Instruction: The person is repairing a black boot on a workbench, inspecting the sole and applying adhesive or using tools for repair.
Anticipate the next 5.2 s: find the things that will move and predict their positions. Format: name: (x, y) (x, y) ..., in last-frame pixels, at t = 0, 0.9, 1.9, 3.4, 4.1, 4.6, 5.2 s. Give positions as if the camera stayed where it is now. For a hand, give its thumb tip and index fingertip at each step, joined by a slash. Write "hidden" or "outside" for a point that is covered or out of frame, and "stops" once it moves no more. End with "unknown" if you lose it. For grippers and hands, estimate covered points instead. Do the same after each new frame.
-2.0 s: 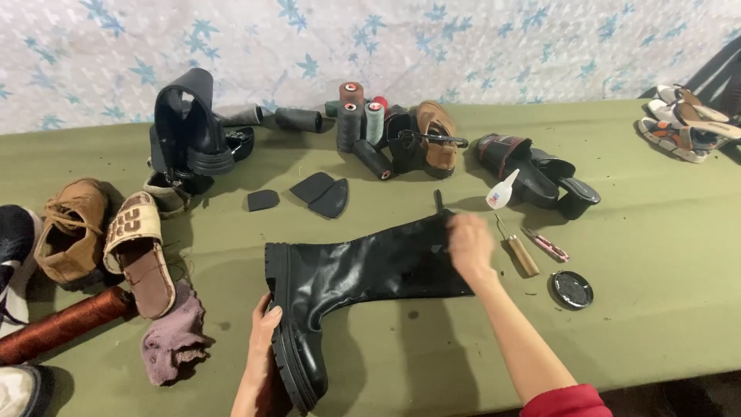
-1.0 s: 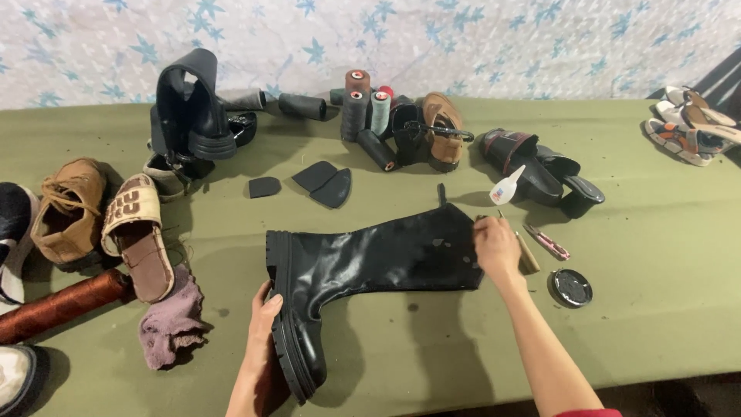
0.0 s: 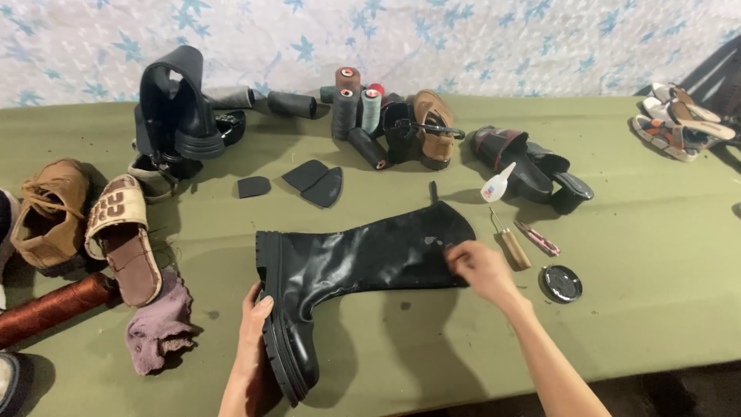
tall black leather boot: (336, 263) (339, 265) (332, 250) (338, 216) (341, 217) (336, 216) (332, 217)
small brown polishing sponge: (449, 253) (520, 253) (389, 286) (318, 269) (321, 288) (325, 304) (318, 274)
left hand: (267, 300)/(262, 282) (277, 307)/(284, 321) (246, 294)/(282, 291) (285, 241)/(283, 225) (282, 246)/(278, 235) stops
right hand: (460, 264)/(451, 261) (529, 263)/(520, 256) (395, 296)/(396, 284) (330, 267)/(320, 268) (336, 284)/(322, 287) (340, 294)/(330, 302) (334, 276)/(326, 278)

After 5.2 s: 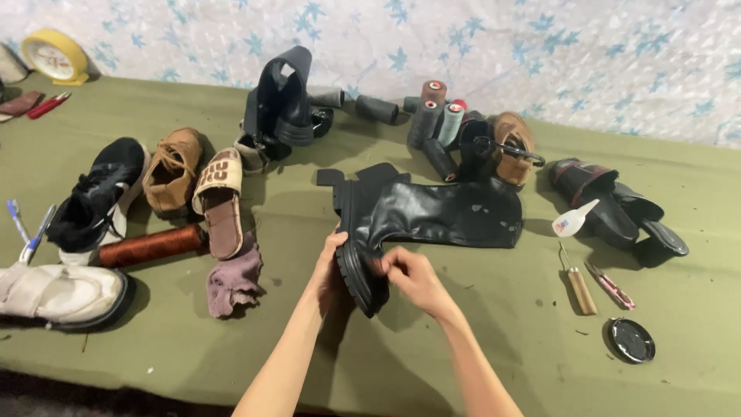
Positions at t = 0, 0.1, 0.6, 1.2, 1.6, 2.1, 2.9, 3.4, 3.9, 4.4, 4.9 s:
small brown polishing sponge: (377, 265) (411, 288) (645, 338) (637, 327) (397, 260) (394, 267) (379, 258) (379, 287) (364, 227) (368, 248) (375, 236)
left hand: (348, 232)/(350, 219) (349, 231)/(354, 217) (349, 233)/(373, 238) (345, 230)/(369, 236) (343, 230)/(367, 235) (347, 233)/(357, 225) (349, 235)/(355, 228) (346, 230)/(348, 222) stops
right hand: (391, 271)/(383, 271) (424, 286)/(414, 284) (653, 347)/(645, 328) (644, 334)/(642, 322) (412, 262)/(398, 245) (395, 272)/(390, 264) (387, 266)/(383, 259) (391, 284)/(381, 283) (375, 231)/(371, 227) (380, 253)/(374, 247) (389, 237)/(384, 239)

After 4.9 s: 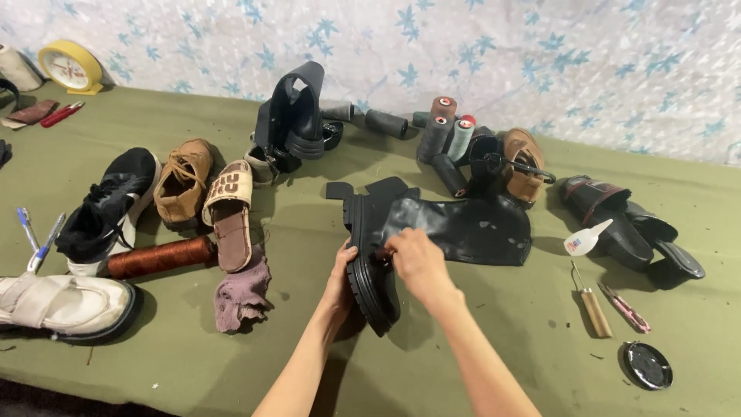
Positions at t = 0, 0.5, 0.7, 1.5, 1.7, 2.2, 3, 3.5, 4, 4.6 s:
tall black leather boot: (409, 227) (407, 232) (407, 231) (412, 232) (409, 235) (404, 230) (409, 232) (423, 241) (411, 234) (439, 259)
small brown polishing sponge: (383, 251) (382, 265) (384, 252) (392, 290) (405, 289) (388, 286) (445, 312) (494, 281) (524, 273) (541, 206)
left hand: (355, 245)/(356, 232) (353, 247)/(353, 236) (355, 246)/(355, 236) (355, 251)/(361, 241) (354, 248)/(370, 244) (346, 246)/(368, 255) (352, 247)/(372, 255) (361, 257)/(370, 228) (365, 269)/(347, 195) (395, 330)/(457, 215)
right hand: (397, 253)/(392, 255) (390, 271)/(390, 272) (393, 264)/(388, 258) (400, 297)/(387, 291) (412, 293)/(400, 288) (395, 295)/(388, 288) (447, 315)/(444, 311) (491, 280)/(491, 282) (526, 271)/(523, 270) (526, 229)/(536, 203)

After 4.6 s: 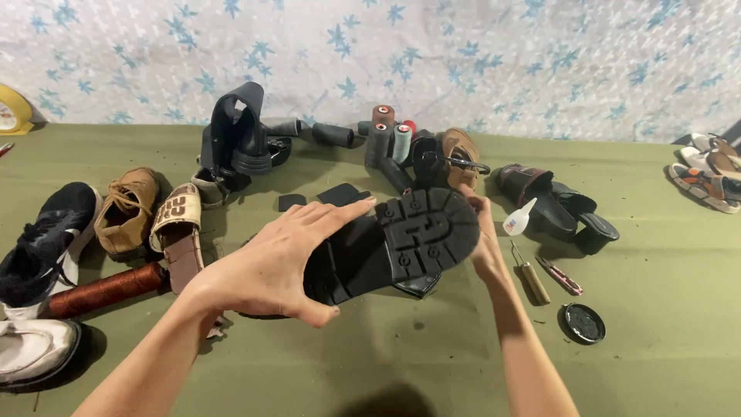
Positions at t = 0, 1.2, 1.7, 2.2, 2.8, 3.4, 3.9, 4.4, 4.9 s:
tall black leather boot: (376, 249) (351, 273) (349, 273) (351, 271) (354, 273) (355, 273) (355, 268) stops
small brown polishing sponge: (467, 192) (438, 269) (476, 266) (588, 317) (396, 271) (410, 272) (354, 287) (354, 282) (351, 268)
left hand: (329, 313)/(375, 203) (265, 274)/(300, 261) (333, 339)/(331, 312) (331, 331)/(329, 312) (328, 329)/(331, 313) (331, 331)/(333, 315) (330, 326)/(334, 316) stops
right hand: (455, 214)/(464, 191) (441, 279)/(445, 271) (478, 270)/(477, 268) (594, 318)/(593, 317) (398, 274)/(397, 273) (417, 276)/(413, 276) (360, 288)/(363, 297) (357, 285)/(357, 288) (353, 268)/(355, 274)

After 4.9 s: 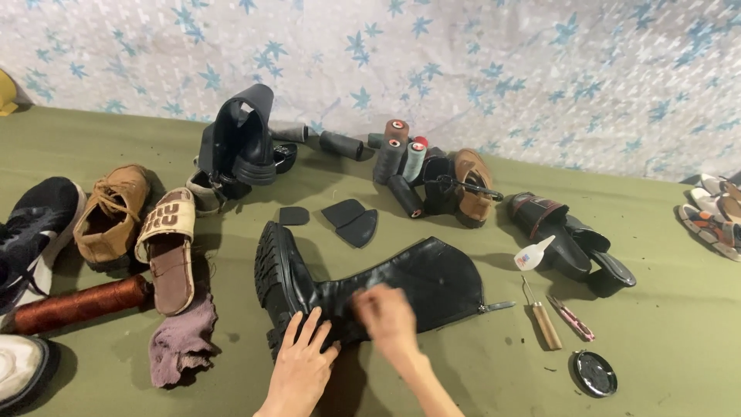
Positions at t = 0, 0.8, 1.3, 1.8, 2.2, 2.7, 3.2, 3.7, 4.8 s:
small brown polishing sponge: (358, 299) (364, 281) (392, 272) (521, 302) (589, 365) (406, 301) (438, 298) (470, 282) (424, 280)
right hand: (359, 299)/(361, 305) (368, 282)/(367, 281) (397, 274)/(398, 272) (527, 307)/(522, 299) (600, 365)/(597, 362) (415, 308)/(412, 307) (446, 305)/(439, 299) (476, 280)/(477, 282) (430, 289)/(419, 288)

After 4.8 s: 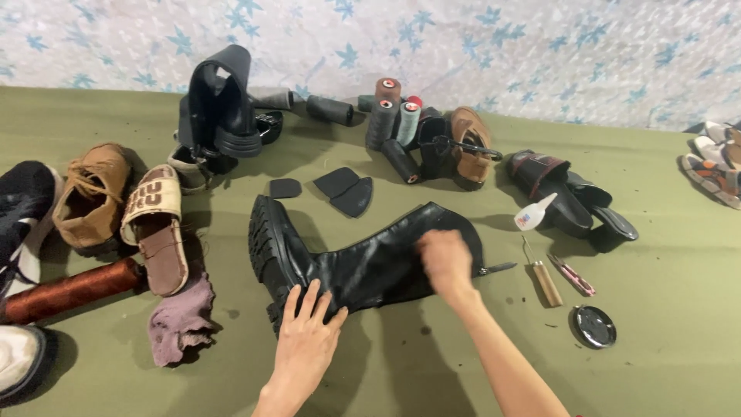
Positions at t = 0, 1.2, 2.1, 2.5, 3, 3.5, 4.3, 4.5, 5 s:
small brown polishing sponge: (423, 244) (402, 219) (559, 284) (601, 321) (616, 319) (467, 257) (444, 234) (436, 237) (460, 213)
right hand: (429, 253)/(418, 252) (411, 221)/(409, 222) (566, 285)/(565, 285) (616, 319)/(610, 319) (629, 323)/(628, 321) (474, 258)/(470, 256) (451, 239)/(448, 245) (448, 238)/(442, 236) (472, 217)/(468, 214)

